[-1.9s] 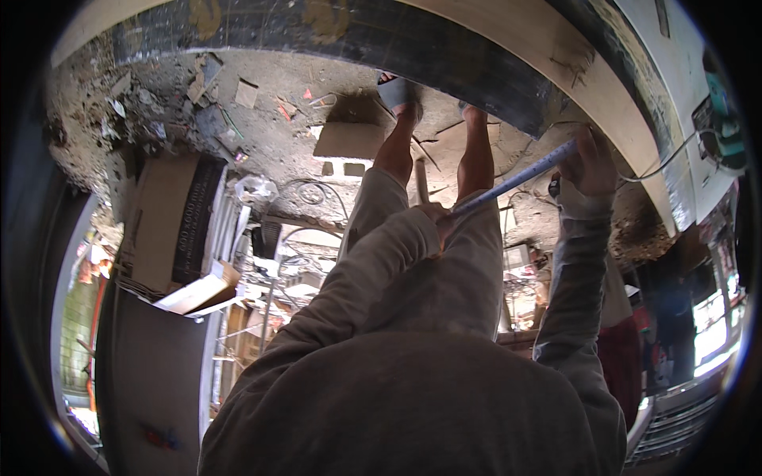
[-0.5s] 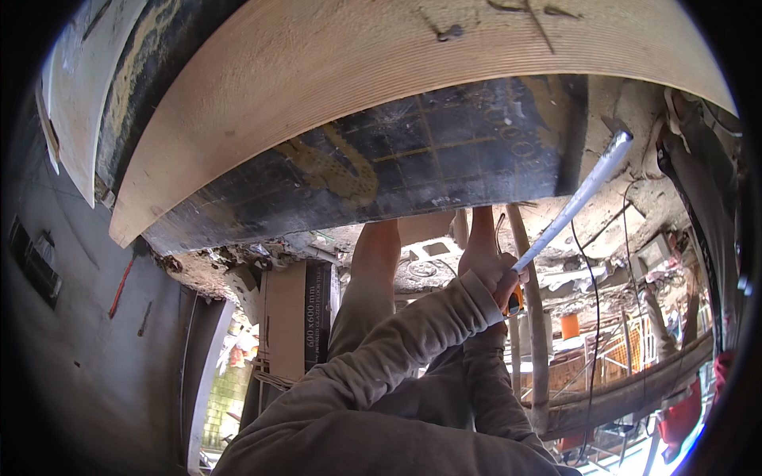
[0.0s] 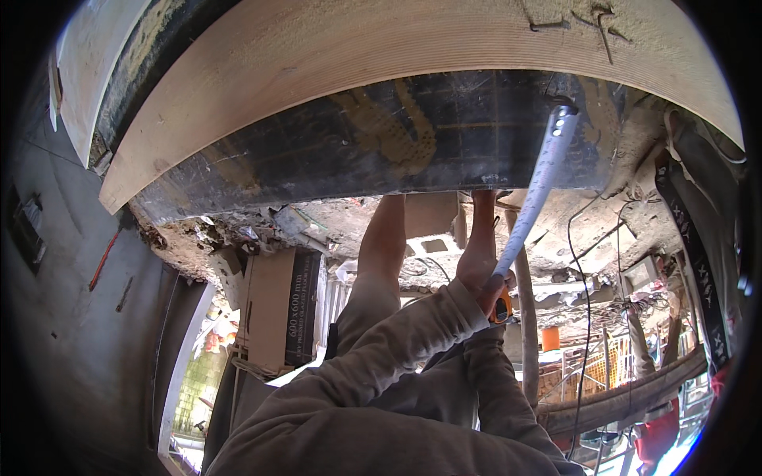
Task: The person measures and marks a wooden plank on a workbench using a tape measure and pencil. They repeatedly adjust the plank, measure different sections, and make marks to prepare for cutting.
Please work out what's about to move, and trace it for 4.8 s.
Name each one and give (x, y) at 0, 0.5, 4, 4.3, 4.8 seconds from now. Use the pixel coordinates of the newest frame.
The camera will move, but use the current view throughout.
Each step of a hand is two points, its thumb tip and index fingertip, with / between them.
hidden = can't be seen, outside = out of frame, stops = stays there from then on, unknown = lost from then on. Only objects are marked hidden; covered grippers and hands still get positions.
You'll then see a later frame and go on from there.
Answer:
orange and black tape measure: (500, 306) (492, 312) (556, 278) (558, 277) (551, 270)
left hand: (502, 277)/(510, 279) (512, 238)/(523, 240) (553, 197)/(572, 207) (551, 196)/(567, 204) (554, 186)/(578, 206)
right hand: (489, 284)/(488, 285) (535, 218)/(543, 186) (594, 126)/outside (576, 133)/outside (572, 122)/outside

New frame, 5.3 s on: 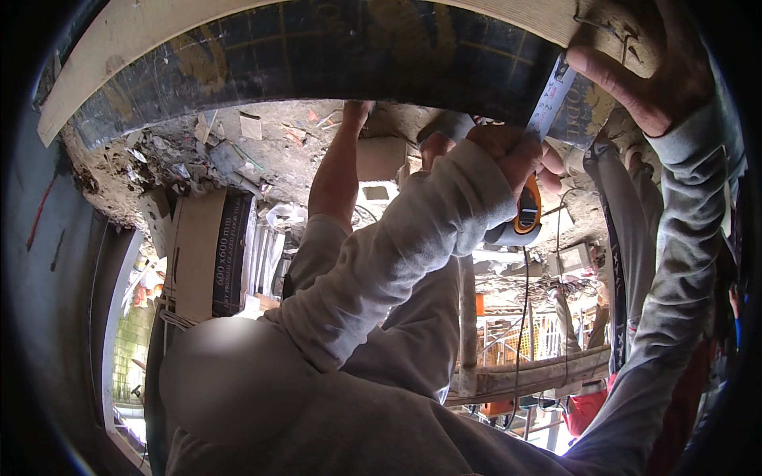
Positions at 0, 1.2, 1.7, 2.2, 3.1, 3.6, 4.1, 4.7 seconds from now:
orange and black tape measure: (520, 214) (520, 206) (516, 204) (515, 204) (516, 198) stops
left hand: (536, 136)/(551, 168) (538, 130)/(555, 162) (539, 122)/(556, 159) (531, 115)/(552, 161) (537, 127)/(545, 156) (536, 119)/(549, 150) (535, 123)/(548, 154) (536, 122)/(544, 156)
right hand: (586, 73)/outside (600, 55)/outside (602, 47)/outside (694, 94)/(677, 30) (598, 114)/(580, 88) (587, 118)/(581, 96) (586, 113)/(583, 94) (581, 104)/(579, 90)

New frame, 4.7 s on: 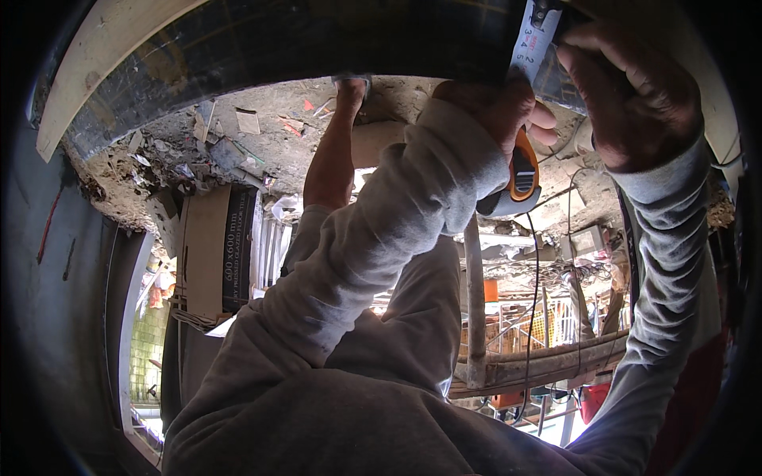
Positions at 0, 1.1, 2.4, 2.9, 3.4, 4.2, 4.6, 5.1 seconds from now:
orange and black tape measure: (517, 175) (357, 225) hidden hidden hidden hidden hidden hidden
claw hammer: hidden hidden hidden hidden hidden (646, 103) (688, 149) (569, 43)
left hand: (525, 86)/(540, 125) (351, 184)/(370, 196) outside outside outside outside outside outside
right hand: (572, 59)/(567, 42) (584, 131)/(570, 115) (529, 158)/(513, 137) unknown

